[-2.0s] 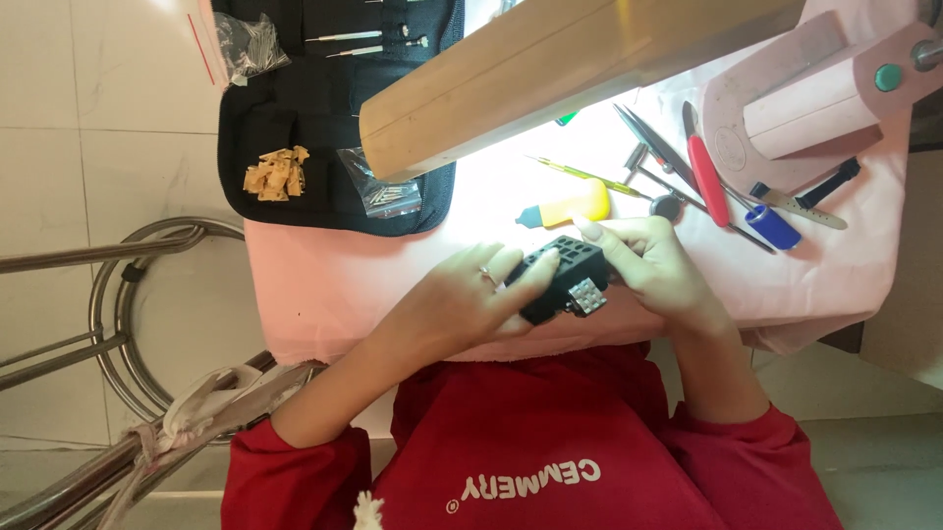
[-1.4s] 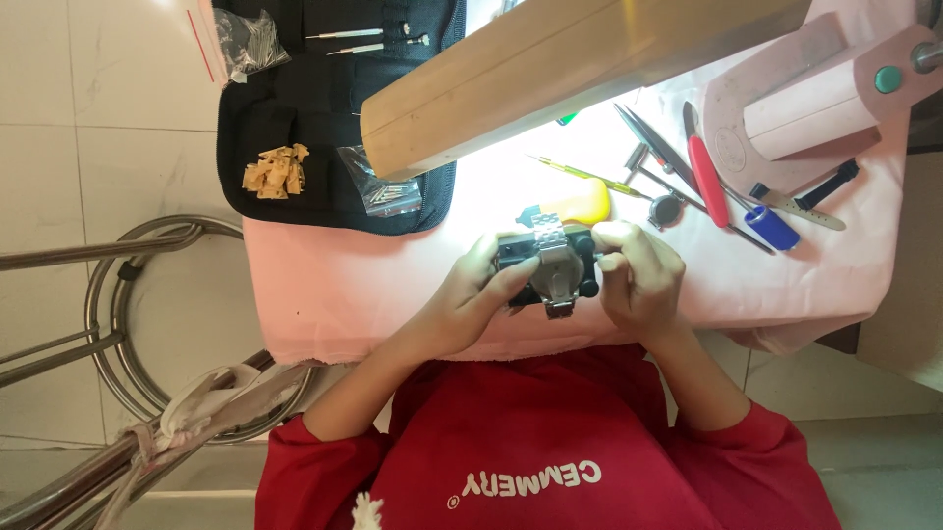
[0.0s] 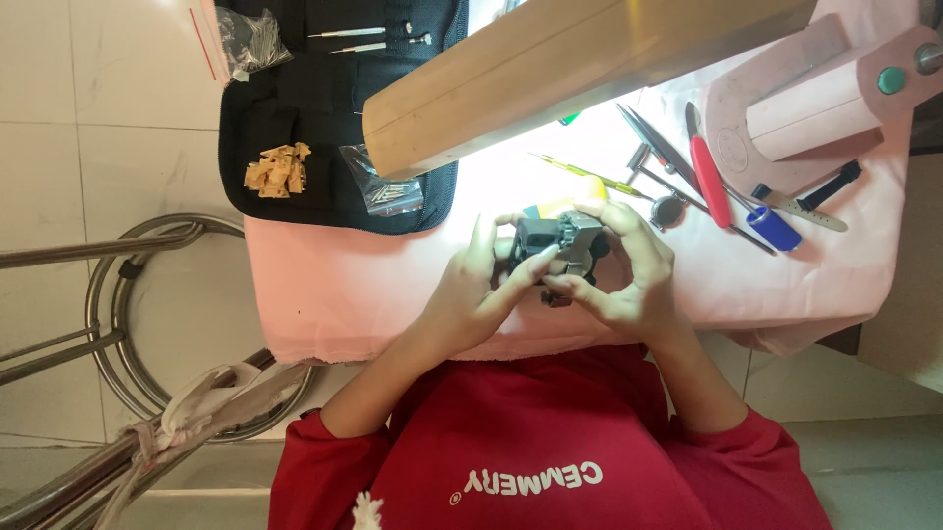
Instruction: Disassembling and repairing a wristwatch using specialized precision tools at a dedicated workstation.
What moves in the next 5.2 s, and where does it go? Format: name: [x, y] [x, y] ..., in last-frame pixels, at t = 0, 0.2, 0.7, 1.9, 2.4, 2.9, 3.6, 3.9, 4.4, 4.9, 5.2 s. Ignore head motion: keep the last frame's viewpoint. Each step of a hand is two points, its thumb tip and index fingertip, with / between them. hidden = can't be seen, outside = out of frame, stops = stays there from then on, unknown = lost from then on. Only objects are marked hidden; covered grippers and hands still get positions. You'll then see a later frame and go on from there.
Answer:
metal wristwatch in black case holder: [557, 252] [547, 246] [544, 251] [543, 251] [540, 252] [540, 251] [532, 245] stops
thin yellow spring bar tool: [592, 175] [592, 175] [592, 175] [592, 175] [609, 167] [631, 203] [618, 215] [726, 190] [650, 232] [652, 245] [652, 248]
left hand: [553, 261]/[533, 213] [549, 242]/[522, 196] [531, 258]/[515, 220] [550, 292]/[550, 224] [536, 281]/[564, 250] [546, 298]/[553, 248] [524, 233]/[522, 195] [550, 282]/[544, 212] [526, 285]/[536, 214] [532, 268]/[525, 217] [524, 264]/[529, 231]
right hand: [548, 279]/[587, 201] [552, 259]/[580, 195] [536, 282]/[562, 208] [718, 196]/[720, 185] [629, 200]/[643, 199] [686, 191]/[686, 187] [633, 212]/[640, 211] [697, 222]/[704, 224] [585, 245]/[593, 231] [595, 236]/[587, 234] [598, 239]/[588, 239]

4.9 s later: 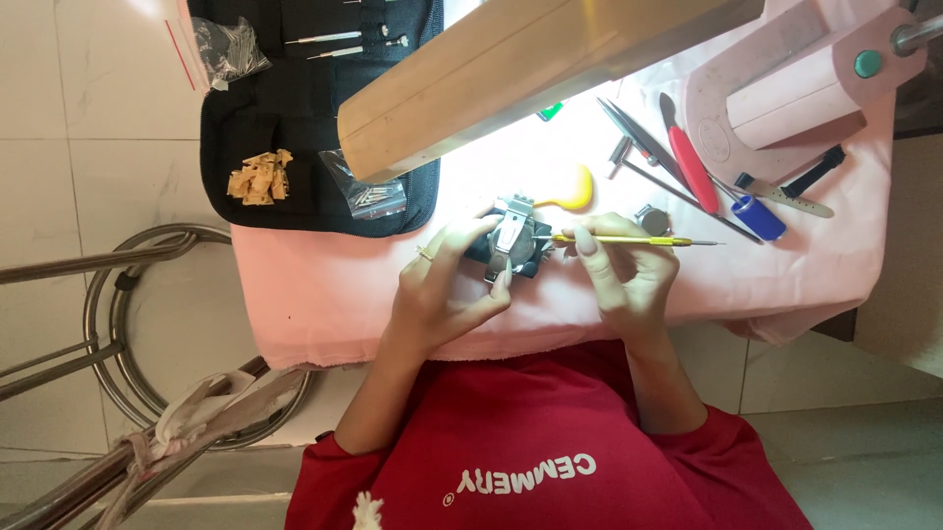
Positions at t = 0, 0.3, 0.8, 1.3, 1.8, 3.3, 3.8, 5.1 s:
thin yellow spring bar tool: [628, 240] [629, 243] [629, 246] [630, 237] [627, 225] [618, 253] [605, 261] [609, 297]
left hand: [516, 266]/[505, 216] [508, 263]/[510, 229] [527, 278]/[505, 202] [546, 269]/[508, 190] [544, 271]/[508, 189] [550, 279]/[499, 196] [547, 283]/[499, 197] [546, 272]/[505, 188]
right hand: [578, 232]/[570, 231] [581, 235]/[572, 235] [586, 242]/[578, 240] [579, 237]/[570, 237] [579, 231]/[568, 235] [555, 251]/[563, 251] [539, 258]/[549, 254] [542, 272]/[546, 269]

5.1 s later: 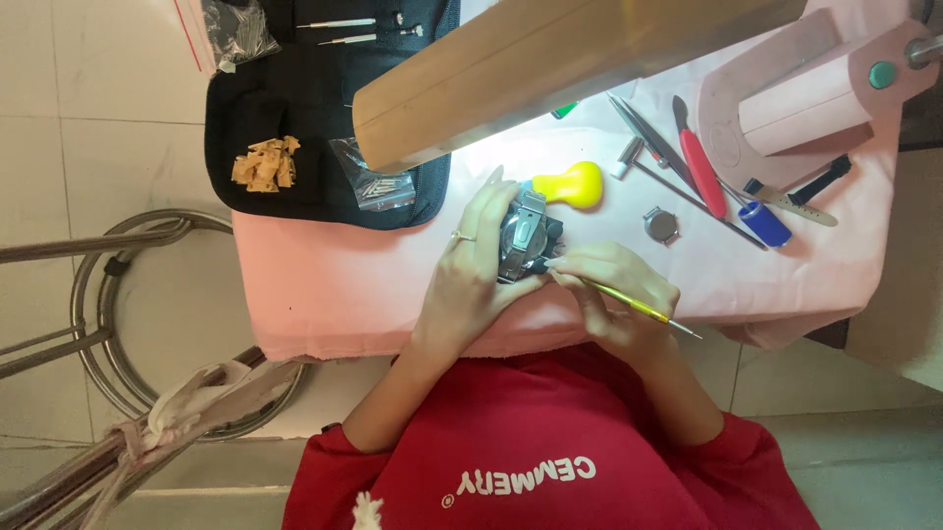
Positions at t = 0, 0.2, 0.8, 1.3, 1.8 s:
right hand: [552, 271]/[556, 268] [554, 269]/[555, 269] [565, 276]/[563, 271] [562, 280]/[564, 275] [569, 281]/[570, 272]

